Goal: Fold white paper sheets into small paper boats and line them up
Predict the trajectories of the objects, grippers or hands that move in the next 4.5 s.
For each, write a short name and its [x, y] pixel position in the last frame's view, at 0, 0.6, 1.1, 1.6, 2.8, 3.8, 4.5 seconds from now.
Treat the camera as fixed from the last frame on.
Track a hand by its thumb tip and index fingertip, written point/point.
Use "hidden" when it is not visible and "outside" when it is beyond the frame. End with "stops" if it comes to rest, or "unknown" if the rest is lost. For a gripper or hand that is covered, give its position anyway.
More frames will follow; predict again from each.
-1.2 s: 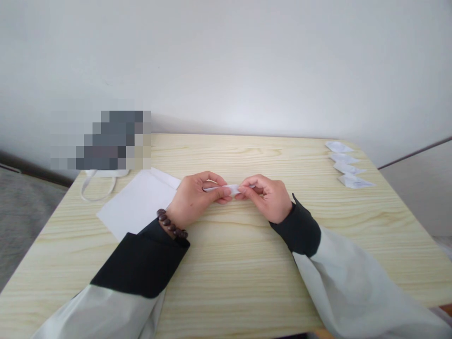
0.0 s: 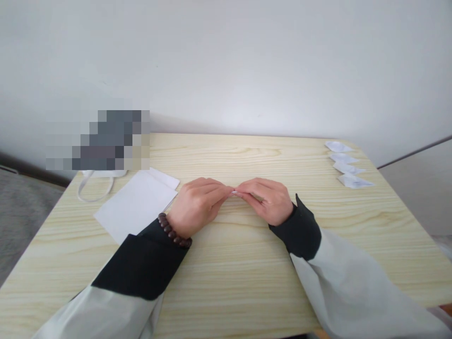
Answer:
left hand: [230, 195]/[235, 195] [232, 195]/[227, 200] [235, 198]/[225, 207] [228, 193]/[224, 205] [230, 193]/[229, 195] [228, 196]/[221, 191] [225, 192]/[223, 192]
right hand: [239, 194]/[236, 194] [240, 194]/[238, 197] [237, 198]/[240, 205] [245, 191]/[241, 193] [240, 195]/[234, 197] [244, 191]/[243, 190] [247, 193]/[246, 198]

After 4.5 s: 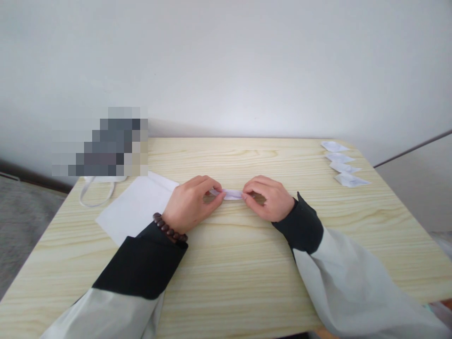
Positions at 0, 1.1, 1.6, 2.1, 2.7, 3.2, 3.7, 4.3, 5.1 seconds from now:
left hand: [223, 194]/[221, 194] [227, 198]/[230, 191] [227, 200]/[229, 193] [222, 195]/[218, 184] [219, 190]/[222, 191] [218, 187]/[220, 192] [226, 199]/[227, 187] [228, 198]/[231, 188] [221, 191]/[219, 186]
right hand: [245, 195]/[245, 199] [238, 198]/[237, 195] [236, 198]/[235, 194] [249, 191]/[245, 188] [250, 188]/[242, 190] [248, 188]/[242, 188] [244, 196]/[243, 189] [237, 197]/[234, 192] [248, 194]/[249, 187]

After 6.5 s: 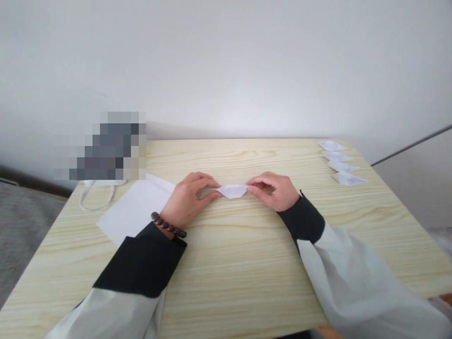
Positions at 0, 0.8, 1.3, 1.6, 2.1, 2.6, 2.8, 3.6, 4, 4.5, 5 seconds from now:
small white paper boat: [232, 191] [231, 189] [255, 183] [316, 189] [352, 187] [355, 188] [358, 194] stops
white paper sheet: [133, 209] [133, 209] [133, 209] [133, 209] [133, 209] [133, 209] [133, 209] [133, 209] [152, 195] stops
left hand: [221, 192]/[220, 187] [220, 192]/[218, 191] [230, 200]/[228, 181] [237, 205]/[237, 189] [237, 205]/[237, 189] [236, 205]/[237, 189] [236, 205]/[238, 189] [209, 215]/[193, 190] [166, 213]/[162, 203] [150, 214]/[151, 213] [155, 218]/[146, 213]
right hand: [248, 189]/[247, 187] [247, 186]/[245, 187] [268, 176]/[267, 174] [327, 184]/[326, 182] [371, 192]/[371, 188] [370, 190]/[367, 188] [373, 189]/[371, 186] [254, 194]/[248, 191] [231, 191]/[226, 188] stops

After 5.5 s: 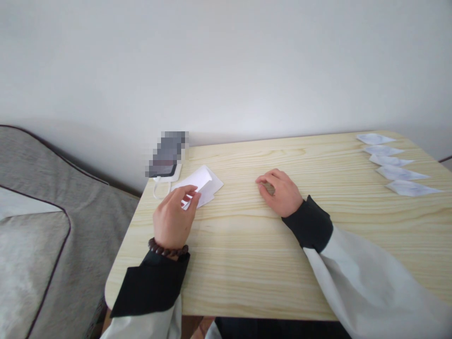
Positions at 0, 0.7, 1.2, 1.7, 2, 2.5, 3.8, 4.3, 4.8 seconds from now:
white paper sheet: [193, 186] [230, 178] [252, 175] [262, 167] [261, 166] [265, 175] [265, 179] [265, 181] [264, 183]
left hand: [198, 194]/[196, 191] [236, 186]/[235, 190] [255, 190]/[254, 192] [250, 176]/[249, 169] [248, 177]/[240, 160] [258, 178]/[252, 169] [257, 178]/[251, 175] stops
right hand: [262, 185]/[257, 184] [262, 179]/[255, 176] [271, 168]/[262, 178] [276, 169]/[276, 165] [276, 169]/[276, 156] [273, 175]/[270, 173] [273, 183]/[269, 170] [273, 180]/[270, 177] [271, 177]/[270, 179]

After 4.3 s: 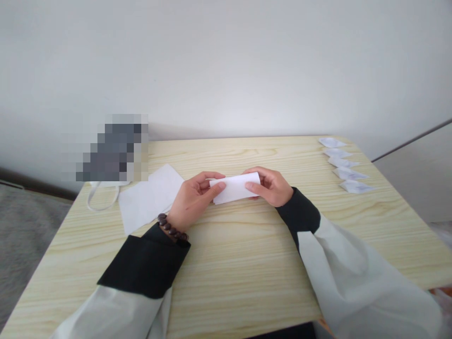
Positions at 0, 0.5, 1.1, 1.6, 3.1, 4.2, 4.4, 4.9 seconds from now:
white paper sheet: [235, 187] [235, 189] [235, 190] [234, 190] [233, 196] [232, 200] stops
left hand: [228, 184]/[225, 180] [228, 184]/[225, 180] [229, 185]/[225, 181] [228, 186]/[225, 180] [228, 187]/[225, 189] [229, 191]/[227, 194] stops
right hand: [244, 186]/[242, 182] [243, 182]/[242, 183] [243, 184]/[242, 183] [244, 185]/[242, 183] [243, 188]/[239, 189] [247, 190]/[244, 193] [253, 189]/[250, 192] [238, 196]/[234, 195]

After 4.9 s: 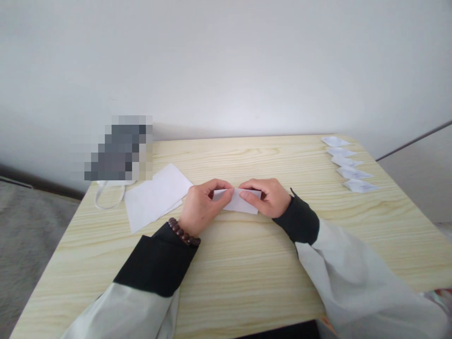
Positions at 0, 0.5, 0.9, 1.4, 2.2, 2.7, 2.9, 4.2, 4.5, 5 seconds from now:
white paper sheet: [236, 201] [239, 204] [265, 189] [234, 198] [235, 189] [231, 191] [232, 192] stops
left hand: [234, 191]/[232, 193] [233, 194]/[234, 196] [227, 186]/[227, 192] [228, 188]/[226, 190] [227, 192]/[235, 184] [224, 193]/[233, 186] [224, 193]/[232, 181] [224, 195]/[236, 188] stops
right hand: [242, 195]/[238, 194] [242, 194]/[239, 197] [267, 177]/[265, 182] [248, 185]/[251, 179] [247, 183]/[238, 184] [248, 190]/[238, 191] [248, 191]/[237, 192] [248, 195]/[238, 197] [248, 195]/[238, 197] [254, 194]/[242, 200]

